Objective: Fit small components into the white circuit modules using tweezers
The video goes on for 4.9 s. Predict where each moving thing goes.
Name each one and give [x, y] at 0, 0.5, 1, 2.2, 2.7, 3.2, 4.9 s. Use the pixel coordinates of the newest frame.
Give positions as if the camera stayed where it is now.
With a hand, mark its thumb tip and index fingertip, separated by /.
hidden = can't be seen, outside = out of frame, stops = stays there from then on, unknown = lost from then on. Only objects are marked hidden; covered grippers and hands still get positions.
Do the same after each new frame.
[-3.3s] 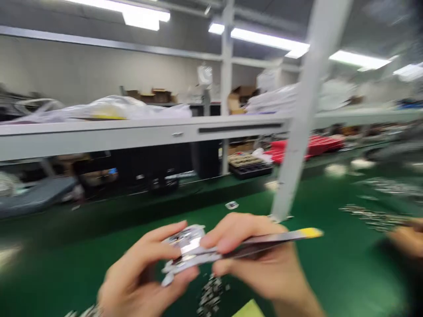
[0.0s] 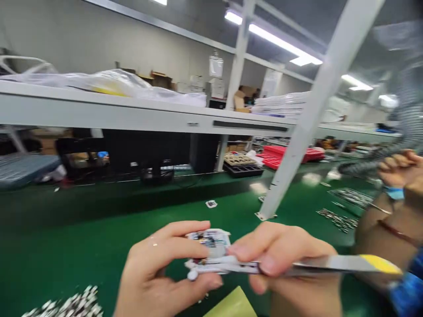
metal tweezers with white tips and yellow end: [297, 266] [273, 276] [255, 284] [272, 286] [235, 198] [233, 216] hidden
white circuit module: [209, 248] [216, 254] [224, 258] [220, 268] [167, 207] [141, 223] [141, 223]
left hand: [232, 270]/[219, 258] [223, 291]/[206, 263] [225, 308]/[207, 258] outside/[205, 273] [176, 211]/[169, 208] [153, 229]/[151, 216] outside

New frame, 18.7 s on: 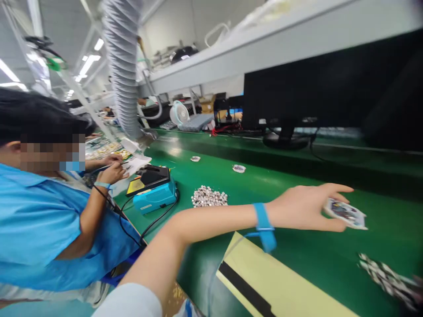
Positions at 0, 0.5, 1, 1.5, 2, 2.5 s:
metal tweezers with white tips and yellow end: hidden outside outside outside outside [378, 310]
white circuit module: [346, 213] [294, 271] [301, 279] [299, 275] [300, 275] [296, 271]
left hand: [346, 230]/[356, 192] [294, 288]/[300, 255] [300, 298]/[312, 274] [298, 291]/[291, 281] [296, 291]/[292, 284] [297, 289]/[288, 283]

